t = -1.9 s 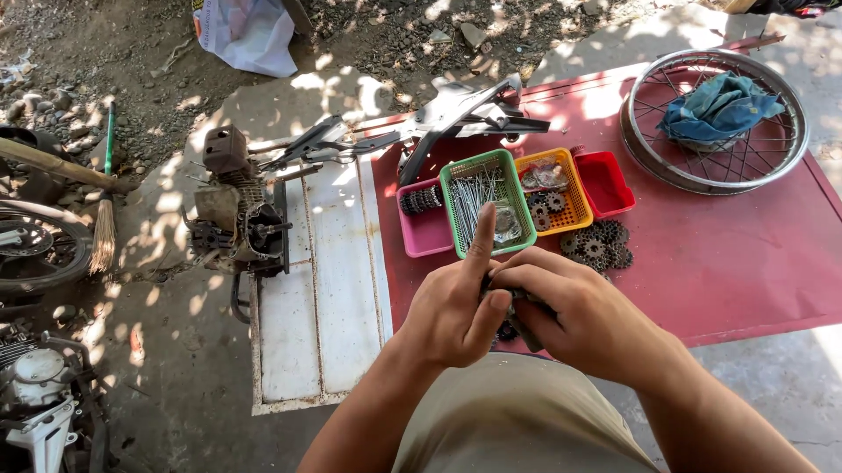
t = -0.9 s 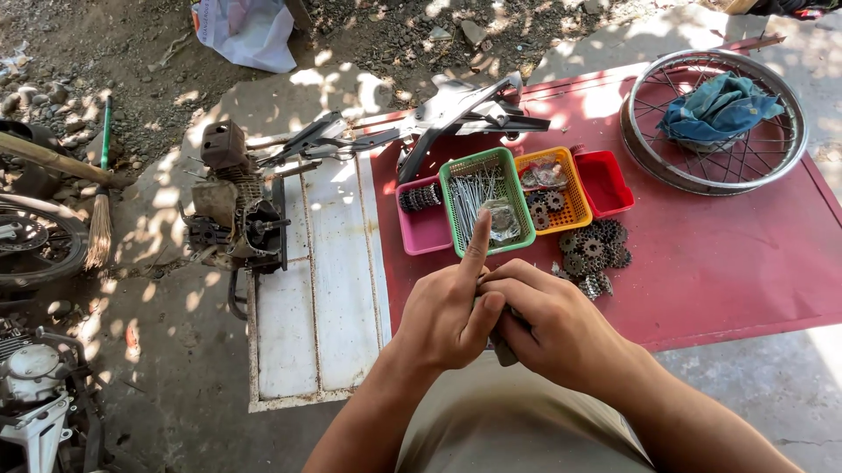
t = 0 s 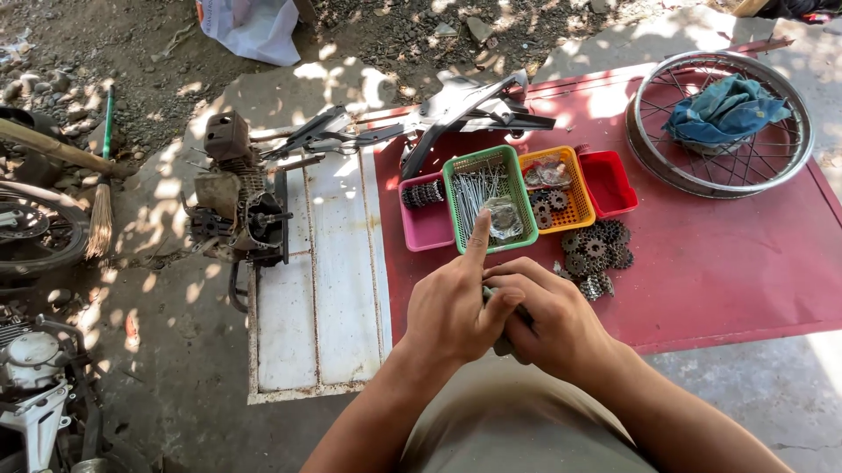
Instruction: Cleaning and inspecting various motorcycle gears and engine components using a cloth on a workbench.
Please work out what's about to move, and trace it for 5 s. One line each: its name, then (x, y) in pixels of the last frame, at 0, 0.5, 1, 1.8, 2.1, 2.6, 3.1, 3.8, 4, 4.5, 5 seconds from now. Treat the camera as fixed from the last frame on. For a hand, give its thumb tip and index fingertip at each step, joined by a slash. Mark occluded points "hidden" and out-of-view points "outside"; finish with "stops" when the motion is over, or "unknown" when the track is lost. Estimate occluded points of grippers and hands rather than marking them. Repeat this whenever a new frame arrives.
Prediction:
olive green cloth: (508, 322) (529, 299) (521, 336) (511, 334) (514, 317) (511, 340) (542, 256) (468, 255) (469, 275) (482, 273) (474, 292)
rusty brown sprocket: (485, 279) (488, 285) hidden hidden hidden hidden (474, 278) (470, 268) stops
left hand: (528, 295)/(482, 208) (488, 305)/(511, 271) (496, 310)/(511, 278) (484, 302)/(496, 285) (484, 314)/(492, 297) (481, 305)/(486, 293) (475, 263)/(483, 264) (456, 256)/(459, 233) (450, 253)/(448, 227) (475, 274)/(470, 241) (456, 268)/(463, 240)
right hand: (501, 293)/(483, 290) (540, 257)/(517, 256) (522, 298)/(504, 283) (515, 300)/(499, 284) (513, 281)/(503, 280) (514, 303)/(496, 287) (571, 212)/(566, 193) (471, 274)/(461, 259) (487, 316)/(469, 243) (498, 284)/(479, 265) (483, 293)/(464, 275)

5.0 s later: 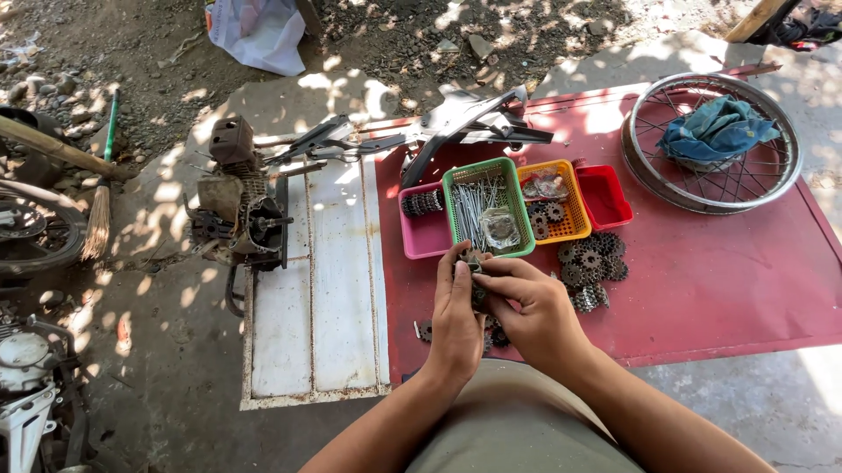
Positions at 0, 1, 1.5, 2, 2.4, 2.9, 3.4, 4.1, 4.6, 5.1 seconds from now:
olive green cloth: (480, 292) (457, 276) (481, 278) (501, 263) (515, 253) (506, 296) (511, 297) (512, 322) (521, 301) (526, 289)
rusty brown sprocket: (474, 267) hidden hidden hidden (497, 263) (493, 279) (494, 283) (501, 294) (504, 303) (508, 307)
left hand: (462, 268)/(469, 242) (452, 277)/(457, 248) (462, 271)/(488, 255) (467, 251)/(503, 237) (475, 247)/(508, 232) (472, 260)/(498, 258) (474, 264)/(497, 259) (483, 270)/(503, 267) (494, 275)/(512, 269) (488, 272)/(518, 271)
right hand: (488, 293)/(470, 274) (471, 298)/(459, 273) (483, 299)/(481, 265) (505, 283)/(498, 252) (518, 264)/(514, 235) (499, 313)/(489, 283) (512, 309)/(503, 281) (505, 340)/(493, 311) (519, 317)/(508, 288) (523, 298)/(511, 272)

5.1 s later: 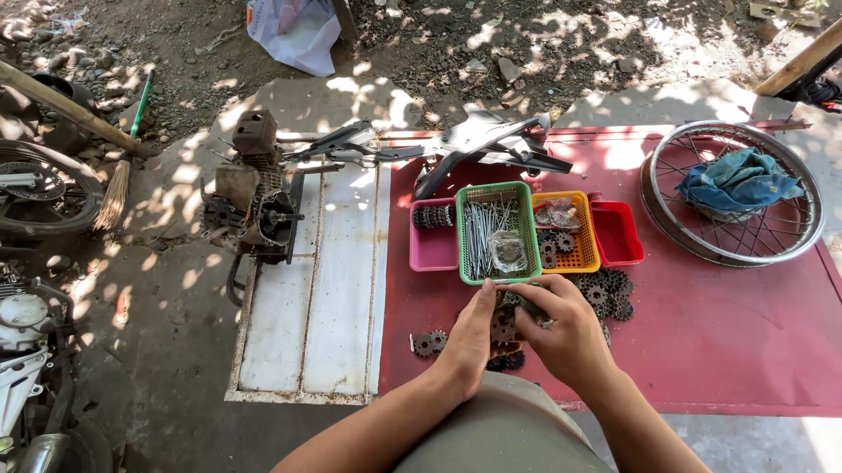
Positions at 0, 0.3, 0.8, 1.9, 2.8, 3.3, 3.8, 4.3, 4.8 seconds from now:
olive green cloth: (524, 306) (513, 314) (518, 319) (493, 314) (482, 324) (508, 305) (511, 301) (497, 316) (486, 305)
rusty brown sprocket: (503, 322) (499, 322) hidden (485, 290) (478, 294) (480, 300) (490, 301) (494, 287) (470, 282)
left hand: (486, 284)/(518, 287) (483, 285)/(514, 286) (490, 287)/(517, 290) (461, 271)/(500, 273) (435, 276)/(484, 267) (441, 276)/(491, 267) (465, 283)/(511, 270) (458, 287)/(494, 261) (441, 276)/(474, 256)
right hand: (519, 314)/(510, 287) (511, 327)/(501, 300) (512, 330)/(503, 301) (493, 317)/(478, 295) (484, 348)/(471, 320) (501, 306)/(491, 290) (504, 307)/(499, 282) (488, 326)/(480, 300) (481, 338)/(469, 297)

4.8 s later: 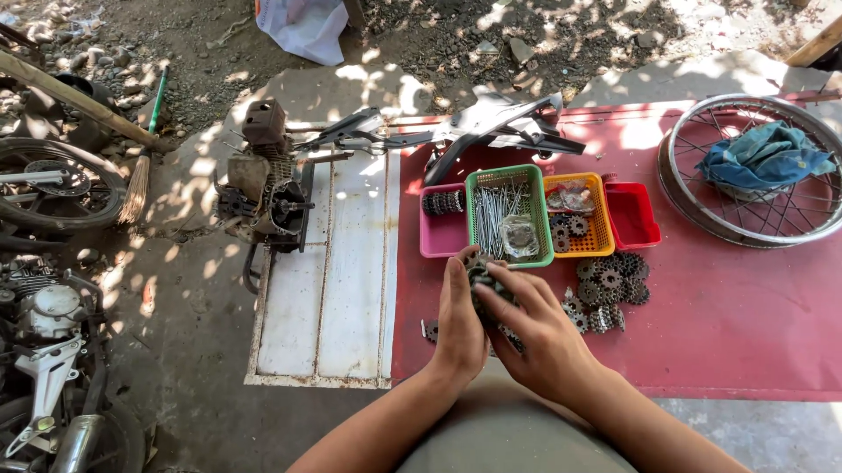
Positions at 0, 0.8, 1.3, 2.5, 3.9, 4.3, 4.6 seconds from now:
olive green cloth: (495, 296) (510, 305) (517, 282) (517, 303) (537, 281) (530, 283) (554, 265)
rusty brown sprocket: (479, 272) (504, 276) (503, 283) (502, 279) (501, 276) (508, 286) (507, 281)
left hand: (448, 267)/(482, 246) (476, 258)/(503, 250) (487, 258)/(513, 253) (483, 263)/(513, 256) (514, 286)/(509, 245) (534, 313)/(526, 256) (500, 269)/(518, 257)
right hand: (491, 329)/(477, 287) (503, 307)/(489, 284) (517, 288)/(503, 264) (511, 313)/(496, 284) (531, 291)/(521, 260) (525, 292)/(513, 260) (549, 277)/(547, 247)

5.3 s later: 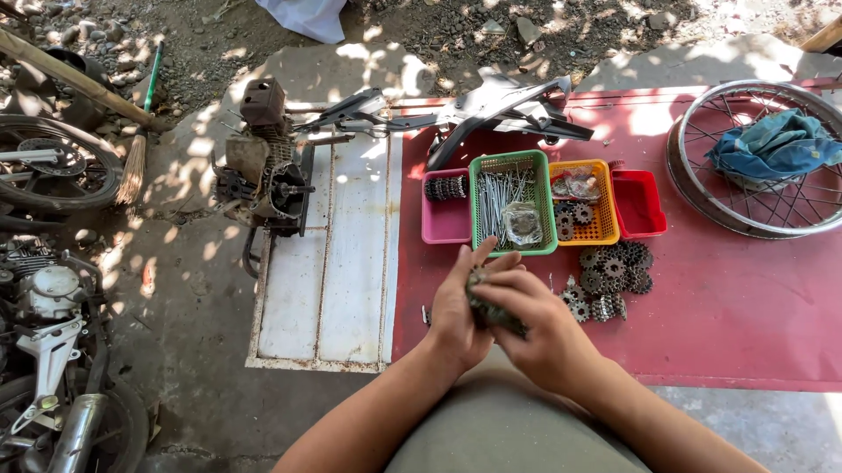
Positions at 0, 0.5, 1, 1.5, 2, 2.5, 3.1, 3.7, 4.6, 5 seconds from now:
olive green cloth: (492, 305) (496, 304) (512, 293) (502, 307) (513, 291) (523, 287) (538, 267) (496, 277) (493, 290) (500, 290)
rusty brown sprocket: (476, 290) (477, 290) (488, 301) (481, 299) (494, 296) (498, 277) (514, 257) (479, 249) (472, 260) (470, 272)
left hand: (458, 247)/(491, 237) (445, 252)/(494, 245) (451, 256)/(502, 253) (449, 259)/(495, 250) (467, 258)/(508, 254) (467, 243)/(513, 233) (488, 231)/(526, 218) (451, 220)/(501, 211) (443, 229)/(495, 216) (434, 235)/(496, 220)
right hand: (497, 331)/(473, 292) (493, 314)/(478, 288) (503, 296)/(495, 273) (496, 305)/(478, 284) (508, 293)/(495, 274) (517, 292)/(506, 275) (533, 268)/(518, 250) (489, 285)/(480, 259) (483, 300)/(474, 271) (498, 294)/(481, 261)

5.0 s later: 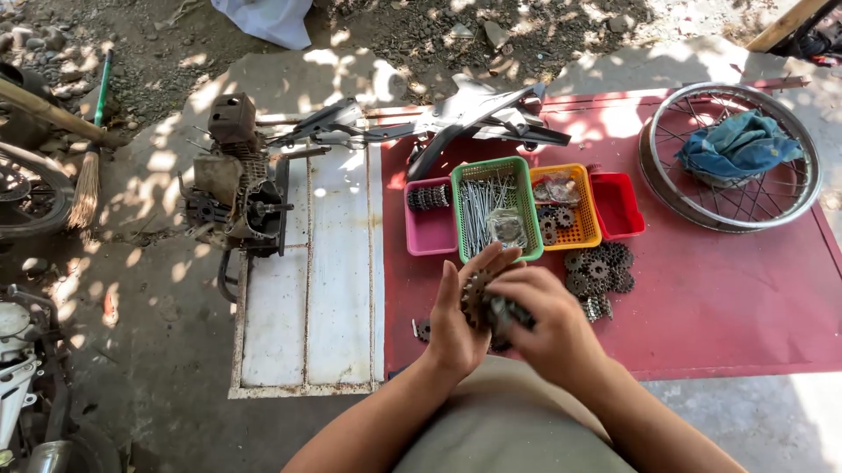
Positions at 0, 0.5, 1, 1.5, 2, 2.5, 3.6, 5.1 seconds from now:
olive green cloth: (508, 315) (513, 286) (528, 250) (517, 260) (528, 250) (491, 260) (501, 286) (536, 256)
rusty brown sprocket: (476, 298) (484, 304) (476, 301) (470, 288) (474, 285) (473, 282) hidden (479, 275)
left hand: (439, 264)/(496, 244) (460, 273)/(505, 259) (440, 257)/(504, 251) (436, 250)/(489, 241) (434, 246)/(489, 233) (430, 245)/(495, 245) (469, 281)/(477, 228) (475, 256)/(476, 225)
right hand: (506, 319)/(487, 288) (511, 279)/(494, 261) (535, 252)/(519, 231) (522, 257)/(505, 239) (535, 255)/(518, 227) (503, 266)/(485, 250) (508, 279)/(485, 270) (552, 264)/(527, 238)

